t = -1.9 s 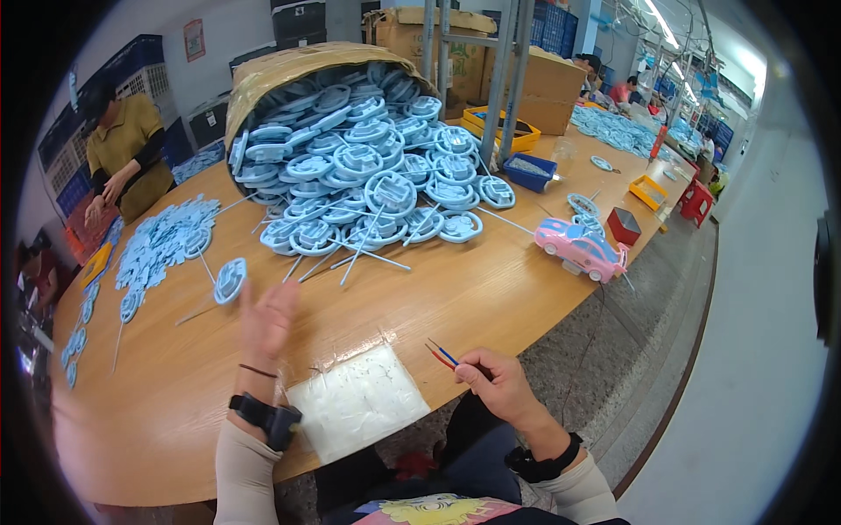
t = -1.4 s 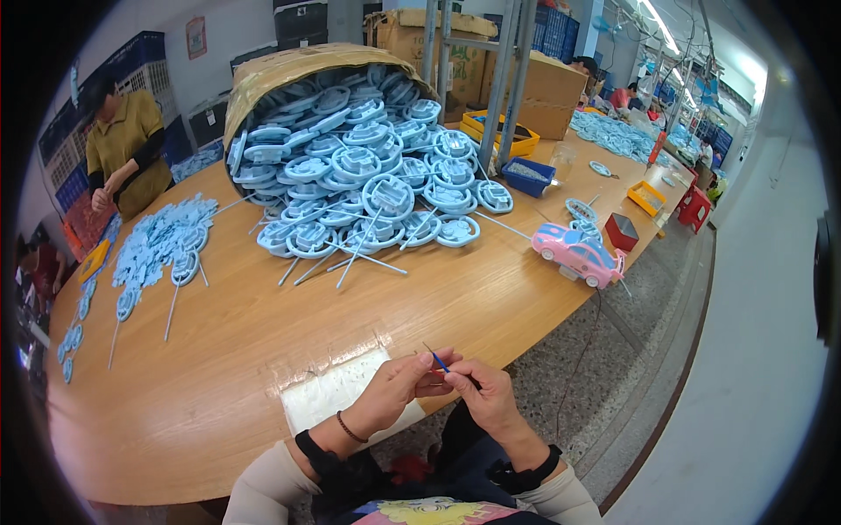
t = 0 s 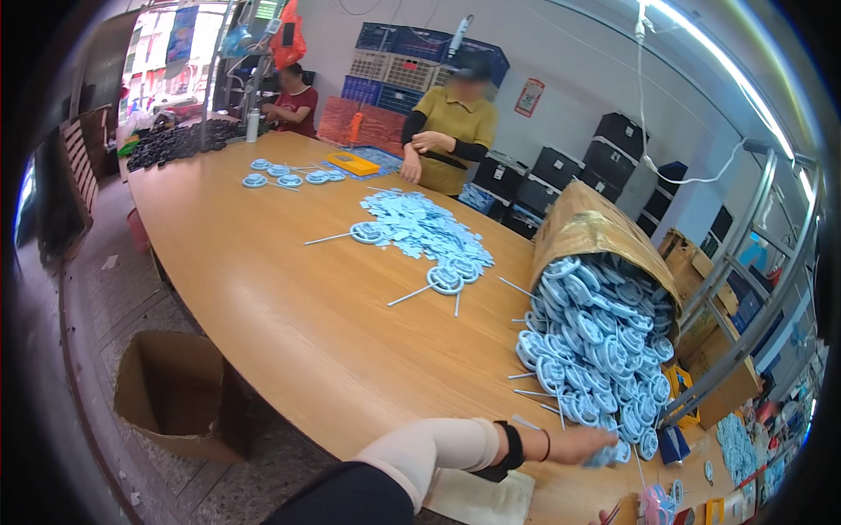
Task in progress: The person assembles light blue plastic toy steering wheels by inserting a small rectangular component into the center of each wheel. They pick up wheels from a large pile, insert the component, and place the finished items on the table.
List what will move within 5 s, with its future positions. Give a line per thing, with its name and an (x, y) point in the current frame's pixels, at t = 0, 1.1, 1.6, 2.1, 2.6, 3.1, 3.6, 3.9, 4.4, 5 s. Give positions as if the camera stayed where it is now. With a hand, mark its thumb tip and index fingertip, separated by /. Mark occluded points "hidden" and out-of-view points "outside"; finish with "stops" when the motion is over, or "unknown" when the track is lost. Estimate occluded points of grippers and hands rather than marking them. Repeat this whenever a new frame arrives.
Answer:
red and blue test leads: (612, 514) hidden (559, 507) (553, 503) (541, 502) (549, 501) (545, 502) (558, 489) (579, 502) (556, 498)
light blue toy steering wheel: (602, 450) (578, 496) (529, 485) (523, 485) (515, 485) (491, 302) (491, 286) stops
light blue toy steering wheel: (557, 375) (557, 375) (557, 375) (557, 375) (557, 375) (557, 375) (548, 380) (554, 465) (560, 503) (558, 488)
left hand: (591, 452)/(611, 444) (564, 484)/(563, 489) (540, 472)/(543, 472) (538, 471)/(540, 474) (544, 470)/(547, 482) (520, 319)/(527, 328) (532, 392)/(545, 377) (534, 491)/(546, 476) (573, 486)/(565, 490) (550, 473)/(553, 475)
right hand: (594, 520)/(606, 509) (602, 515)/(610, 504) (559, 521)/(568, 508) (552, 517)/(559, 506) (542, 522)/(549, 508) (546, 518)/(555, 507) (542, 516)/(550, 505) (553, 501)/(558, 489) (576, 518)/(581, 504) (558, 517)/(565, 502)

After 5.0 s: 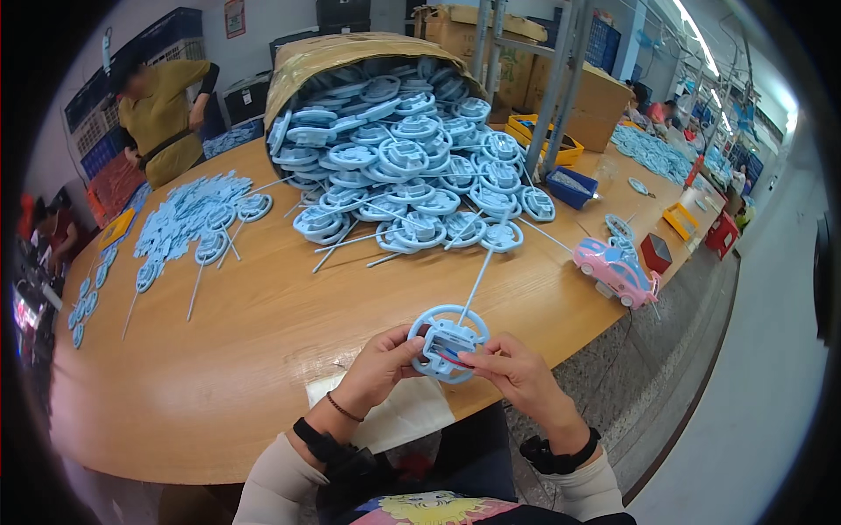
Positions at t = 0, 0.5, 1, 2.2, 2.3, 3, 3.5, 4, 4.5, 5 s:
red and blue test leads: (453, 358) (454, 361) (447, 366) (457, 360) (462, 358) (455, 369) (429, 388) (453, 379) (455, 385) (458, 385)
light blue toy steering wheel: (448, 343) (449, 345) (442, 347) (235, 221) (235, 221) (235, 221) (235, 221) (235, 221) (235, 221) hidden
light blue toy steering wheel: (319, 223) (319, 223) (319, 223) (323, 223) (328, 224) (323, 312) (404, 375) (445, 366) (455, 368) (459, 371)
left hand: (421, 337)/(434, 330) (422, 340)/(436, 333) (412, 340)/(425, 332) (314, 237)/(307, 213) (326, 242)/(317, 215) (307, 295)/(301, 309) (376, 359)/(382, 359) (413, 352)/(417, 353) (422, 356)/(427, 353) (424, 363)/(430, 358)
right hand: (479, 372)/(465, 356) (478, 376)/(463, 361) (470, 381)/(457, 365) (471, 373)/(464, 357) (475, 373)/(468, 354) (469, 386)/(463, 368) (453, 403)/(441, 384) (479, 391)/(463, 378) (481, 394)/(468, 382) (479, 397)/(469, 383)

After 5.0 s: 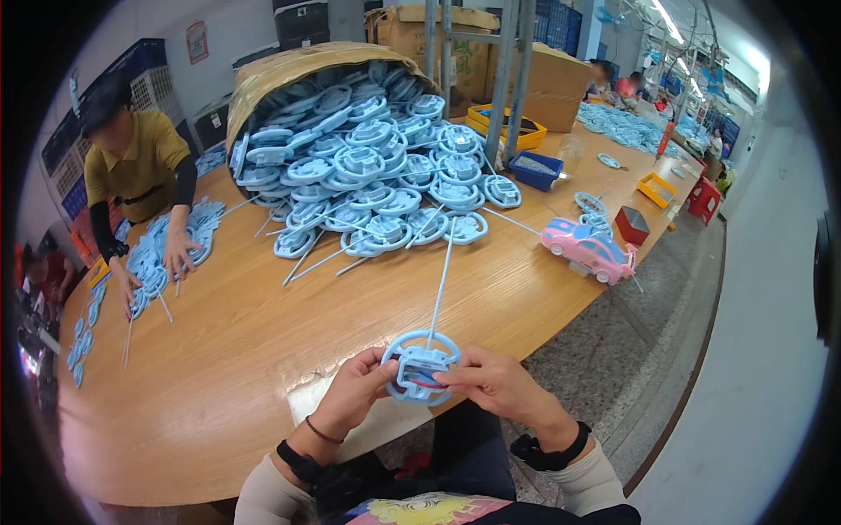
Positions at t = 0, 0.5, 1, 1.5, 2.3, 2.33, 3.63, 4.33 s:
red and blue test leads: (427, 382) (425, 387) (423, 392) (441, 376) (446, 368) (445, 368) (423, 355) (422, 359)
light blue toy steering wheel: (422, 367) (420, 372) (418, 387) (214, 259) (173, 245) (173, 245) hidden hidden
light blue toy steering wheel: (294, 243) (294, 243) (294, 243) (294, 243) (251, 294) (257, 298) (412, 338) (418, 344)
left hand: (393, 363)/(400, 358) (389, 365)/(406, 360) (391, 364)/(416, 370) (261, 249)/(256, 244) (263, 287)/(252, 285) (272, 297)/(259, 288) (378, 326)/(393, 320) (385, 334)/(399, 331)
right hand: (451, 392)/(437, 379) (451, 397)/(433, 385) (451, 400)/(435, 389) (462, 388)/(451, 371) (465, 378)/(457, 366) (463, 378)/(456, 365) (449, 368)/(433, 352) (447, 369)/(429, 356)

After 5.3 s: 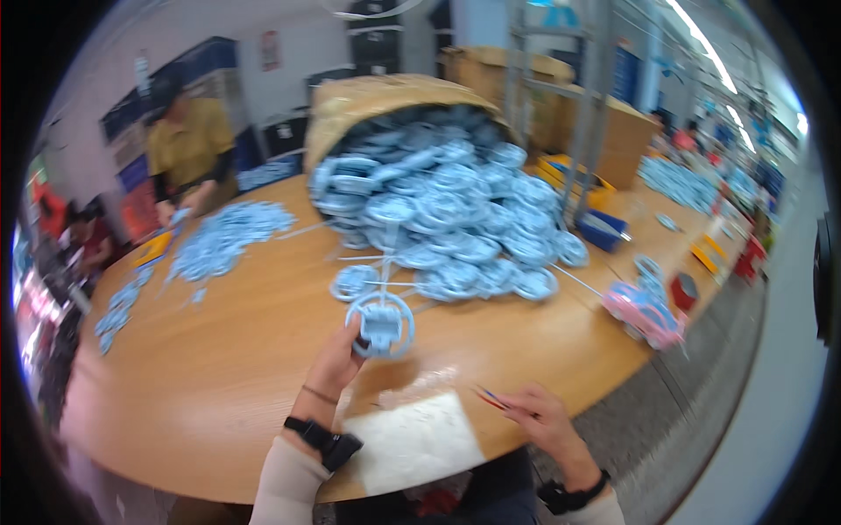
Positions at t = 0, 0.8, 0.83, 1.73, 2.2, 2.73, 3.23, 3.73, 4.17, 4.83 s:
red and blue test leads: (491, 398) (500, 396) (502, 397) (511, 398) (476, 403) (475, 410) (464, 412) (459, 408) (460, 408) (485, 414)
light blue toy steering wheel: (380, 325) (206, 271) (206, 271) (206, 271) hidden hidden hidden hidden hidden hidden
light blue toy steering wheel: (355, 282) (330, 325) (330, 330) (435, 388) (455, 390) (475, 395) (482, 400) (475, 393) (470, 395) (293, 272)
left hand: (351, 313)/(371, 312) (360, 307)/(351, 300) (357, 310)/(348, 306) (440, 357)/(445, 356) (435, 379)/(441, 372) (442, 389)/(453, 383) (433, 383)/(461, 386) (429, 377)/(450, 379) (432, 379)/(445, 376) (360, 284)/(373, 285)
right hand: (506, 416)/(500, 398) (510, 409)/(504, 396) (510, 409)/(503, 396) (526, 409)/(520, 396) (501, 415)/(488, 400) (497, 421)/(481, 409) (489, 424)/(473, 410) (482, 421)/(470, 409) (483, 420)/(470, 409) (492, 431)/(490, 416)

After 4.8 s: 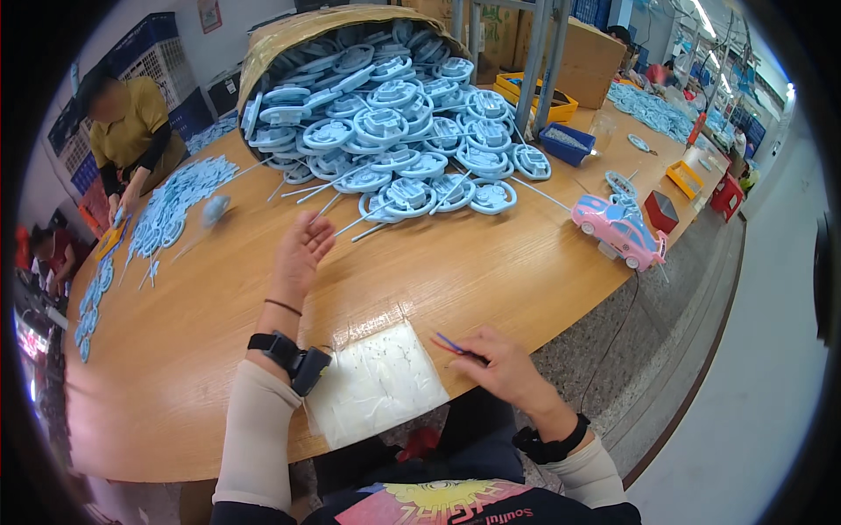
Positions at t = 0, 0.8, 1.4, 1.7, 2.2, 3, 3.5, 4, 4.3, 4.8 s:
red and blue test leads: (449, 345) (494, 308) (508, 293) (474, 326) (446, 361) (443, 351) (440, 352) (422, 339) (417, 334) (436, 326)
light blue toy steering wheel: (407, 197) (401, 216) (451, 327) (425, 318) (427, 337) (436, 335) (434, 337) (418, 318) (416, 318) (389, 292)
left hand: (303, 214)/(318, 214) (382, 234)/(395, 211) (420, 313)/(440, 298) (403, 308)/(418, 291) (406, 316)/(416, 311) (407, 322)/(416, 312) (404, 324)/(423, 325) (384, 305)/(416, 302) (384, 302)/(407, 302) (362, 280)/(382, 285)
right hand: (459, 364)/(456, 347) (488, 323)/(496, 299) (486, 308)/(481, 304) (488, 338)/(474, 316) (487, 363)/(453, 354) (478, 356)/(451, 350) (477, 359)/(449, 351) (460, 353)/(436, 339) (453, 350)/(432, 338) (462, 344)/(445, 325)

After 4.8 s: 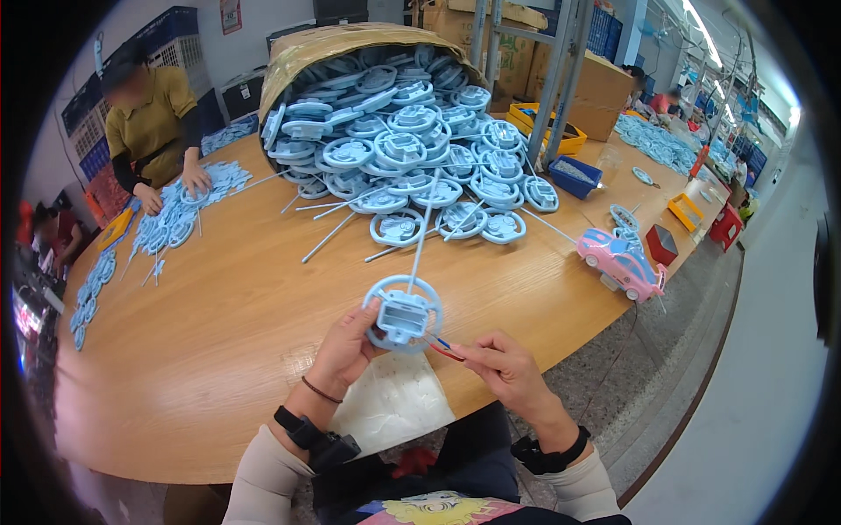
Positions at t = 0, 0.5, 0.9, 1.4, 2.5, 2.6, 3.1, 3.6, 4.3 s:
red and blue test leads: (445, 348) (438, 346) (430, 348) (444, 341) (452, 355) (458, 356) (433, 346) (430, 355) (460, 350)
light blue toy steering wheel: (402, 314) (426, 330) (427, 333) (345, 276) hidden hidden hidden hidden hidden
light blue toy steering wheel: (397, 227) (397, 227) (397, 227) (397, 227) (383, 277) (408, 295) (427, 331) (433, 334) (275, 233)
left hand: (375, 301)/(393, 306) (395, 317)/(407, 312) (397, 319)/(414, 318) (311, 270)/(326, 261) (354, 263)/(374, 267) (374, 282)/(394, 283) (393, 321)/(405, 317) (387, 325)/(406, 320) (247, 240)/(265, 223)

